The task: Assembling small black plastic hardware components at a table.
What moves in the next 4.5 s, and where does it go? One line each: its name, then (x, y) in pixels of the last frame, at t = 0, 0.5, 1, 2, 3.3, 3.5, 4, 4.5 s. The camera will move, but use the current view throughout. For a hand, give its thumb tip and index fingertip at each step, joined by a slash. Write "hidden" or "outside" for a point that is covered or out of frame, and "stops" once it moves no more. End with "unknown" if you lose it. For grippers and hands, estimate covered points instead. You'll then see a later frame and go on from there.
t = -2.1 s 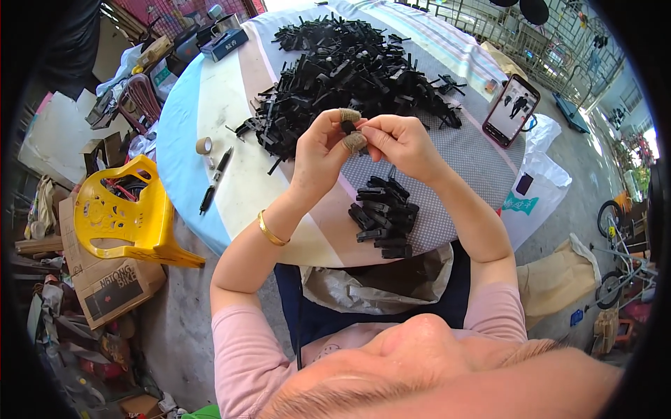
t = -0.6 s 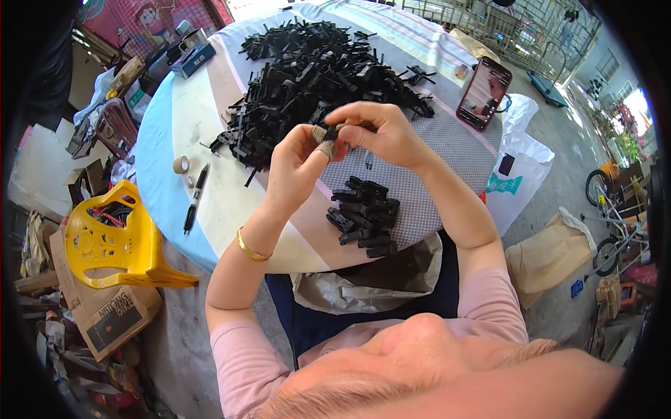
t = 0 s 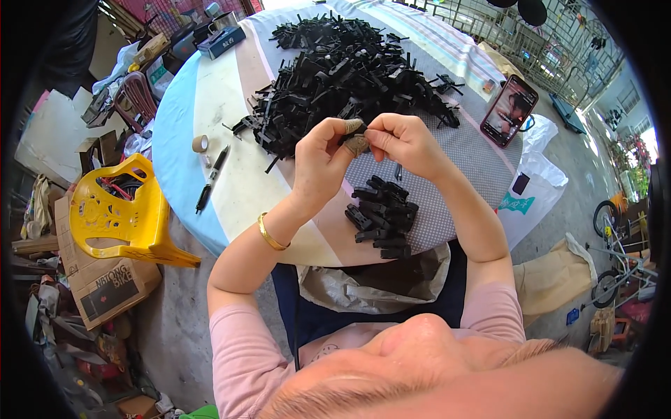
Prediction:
small black plastic part: (355, 131) (380, 182) hidden hidden hidden hidden hidden hidden
small black plastic part: hidden (387, 139) (372, 139) (355, 134) (369, 136) (354, 133) (353, 141) (387, 196)
left hand: (357, 142)/(355, 129) (381, 193)/(383, 171) (375, 159)/(360, 118) (362, 146)/(355, 127) (367, 153)/(365, 145) (363, 142)/(358, 131) (360, 143)/(355, 133) (392, 211)/(397, 189)
right hand: (367, 135)/(366, 142) (396, 146)/(383, 137) (375, 153)/(370, 147) (371, 139)/(364, 145) (377, 140)/(369, 130) (378, 132)/(374, 135) (370, 140)/(367, 147) (376, 138)/(379, 131)

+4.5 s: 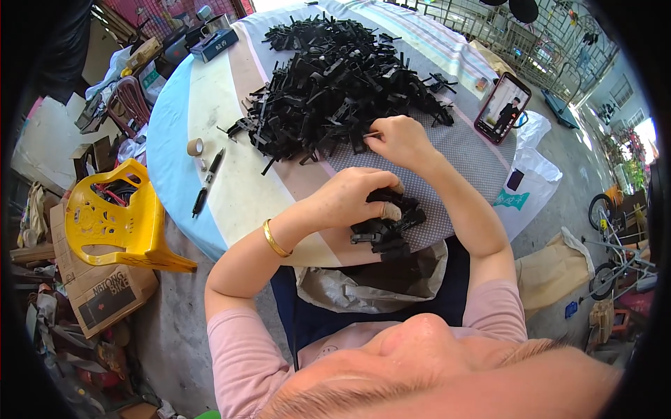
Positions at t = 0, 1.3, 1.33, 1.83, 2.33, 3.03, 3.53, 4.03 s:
small black plastic part: (371, 134) (353, 121) (353, 121) (356, 126) (355, 126) (327, 114) (360, 132) (346, 132)
left hand: (390, 210)/(393, 188) (368, 148)/(338, 92) (368, 147)/(335, 91) (363, 143)/(350, 105) (359, 142)/(353, 125) (319, 111)/(324, 99) (368, 149)/(365, 120) (358, 143)/(349, 126)
right hand: (371, 138)/(374, 131) (364, 129)/(370, 138) (364, 130)/(369, 139) (372, 120)/(367, 134) (364, 131)/(364, 140) (359, 145)/(365, 128) (364, 135)/(366, 127) (362, 134)/(357, 143)

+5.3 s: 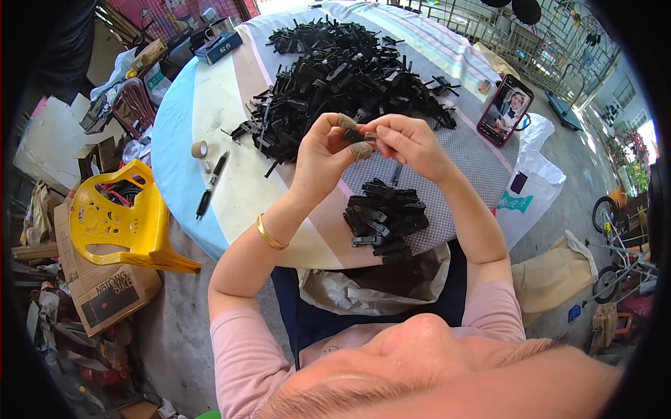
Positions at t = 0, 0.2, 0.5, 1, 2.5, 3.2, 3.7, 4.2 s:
thin metal hand tool: (397, 172) (403, 174) (396, 181) hidden (417, 163) (401, 165) (400, 175) (399, 184)
small black plastic part: (354, 135) (355, 140) (352, 143) (378, 142) (372, 150) hidden hidden hidden
small black plastic part: hidden hidden hidden hidden hidden (373, 135) (358, 137) (353, 144)
left hand: (365, 146)/(354, 126) (369, 150)/(356, 135) (366, 148)/(352, 138) (372, 171)/(363, 122) (376, 165)/(371, 142) (358, 137)/(365, 120) (368, 148)/(365, 129) (367, 150)/(362, 139)
right hand: (378, 134)/(363, 129) (372, 140)/(364, 145) (367, 141)/(359, 148) (370, 149)/(372, 137) (388, 133)/(386, 133) (385, 149)/(383, 145) (379, 136)/(369, 138) (370, 145)/(363, 151)

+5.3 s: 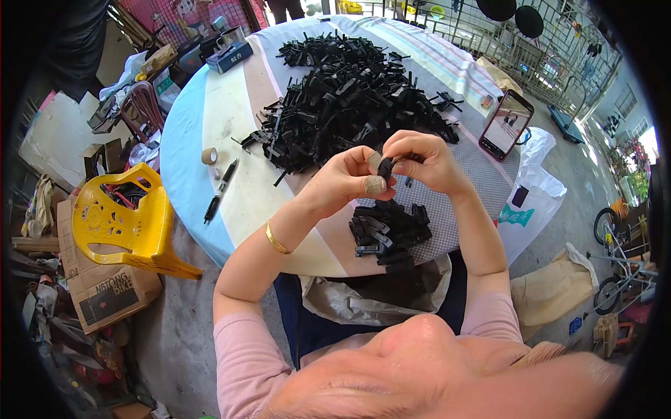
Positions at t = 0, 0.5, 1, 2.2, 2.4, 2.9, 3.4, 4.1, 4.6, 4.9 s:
small black plastic part: (386, 169) (366, 150) (363, 157) hidden hidden hidden hidden hidden hidden hidden
small black plastic part: hidden hidden hidden hidden hidden (366, 140) (350, 139) (365, 149) (366, 151) (374, 158)
left hand: (381, 180)/(382, 167) (370, 160)/(365, 146) (370, 161)/(366, 150) (372, 158)/(367, 146) (368, 152)/(360, 136) (367, 159)/(360, 115) (359, 151)/(349, 125) (373, 163)/(370, 141) (376, 162)/(366, 133) (377, 172)/(374, 134)
right hand: (391, 168)/(386, 158) (386, 151)/(380, 156) (377, 160)/(375, 170) (397, 130)/(397, 132) (394, 134)/(394, 136) (378, 161)/(376, 154) (396, 134)/(388, 133) (378, 154)/(369, 156) (381, 149)/(378, 148) (378, 160)/(382, 147)

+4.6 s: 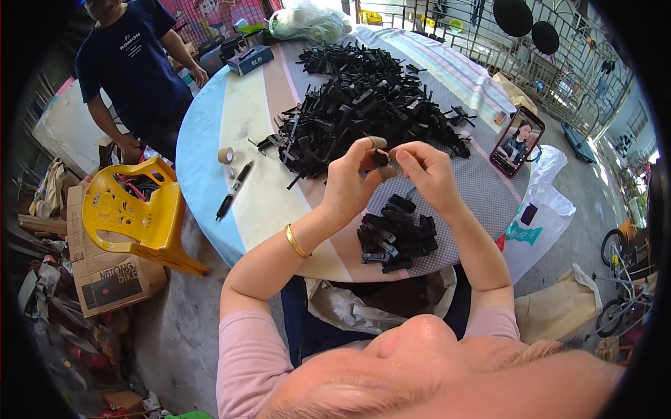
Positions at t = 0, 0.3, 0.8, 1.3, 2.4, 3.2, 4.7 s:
thin metal hand tool: (412, 192) (410, 194) (416, 193) (411, 199) hidden hidden (416, 173)
small black plastic part: (379, 159) (386, 166) (394, 171) (379, 156) hidden hidden hidden
left hand: (387, 170)/(379, 142) (388, 181)/(387, 143) (388, 184)/(389, 177) (381, 169)/(378, 153) (409, 208)/(412, 197) (393, 182)/(398, 176) (377, 160)/(383, 148)
right hand: (393, 158)/(390, 156) (389, 169)/(394, 156) (400, 173)/(395, 161) (391, 163)/(389, 168) (393, 154)/(392, 146) (415, 129)/(413, 117) (398, 143)/(402, 134)

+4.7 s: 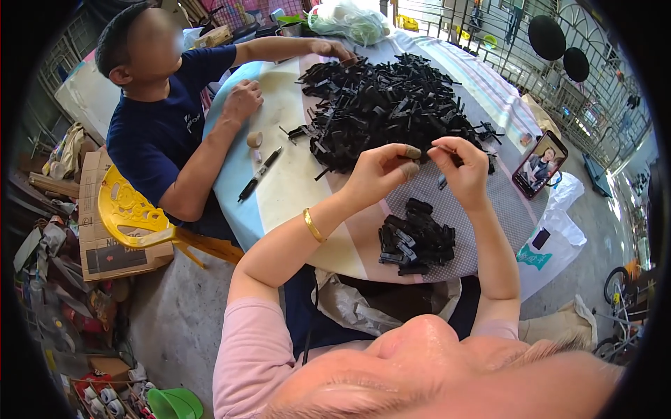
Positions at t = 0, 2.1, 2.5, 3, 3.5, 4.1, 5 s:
thin metal hand tool: (443, 182) hidden (432, 199) (434, 208) hidden hidden hidden
small black plastic part: (423, 157) (415, 165) (402, 154) (398, 163) (419, 192) hidden hidden
small black plastic part: hidden hidden hidden hidden hidden (416, 155) (408, 172)
left hand: (407, 165)/(414, 154) (406, 166)/(414, 148) (406, 167)/(406, 147) (403, 170)/(401, 155) (418, 199)/(429, 178) (427, 220)/(435, 204) (406, 165)/(413, 152)
right hand: (430, 151)/(434, 143) (417, 166)/(419, 160) (418, 156)/(408, 160) (411, 165)/(403, 169) (430, 150)/(434, 149) (415, 163)/(418, 151) (414, 178)/(407, 162)

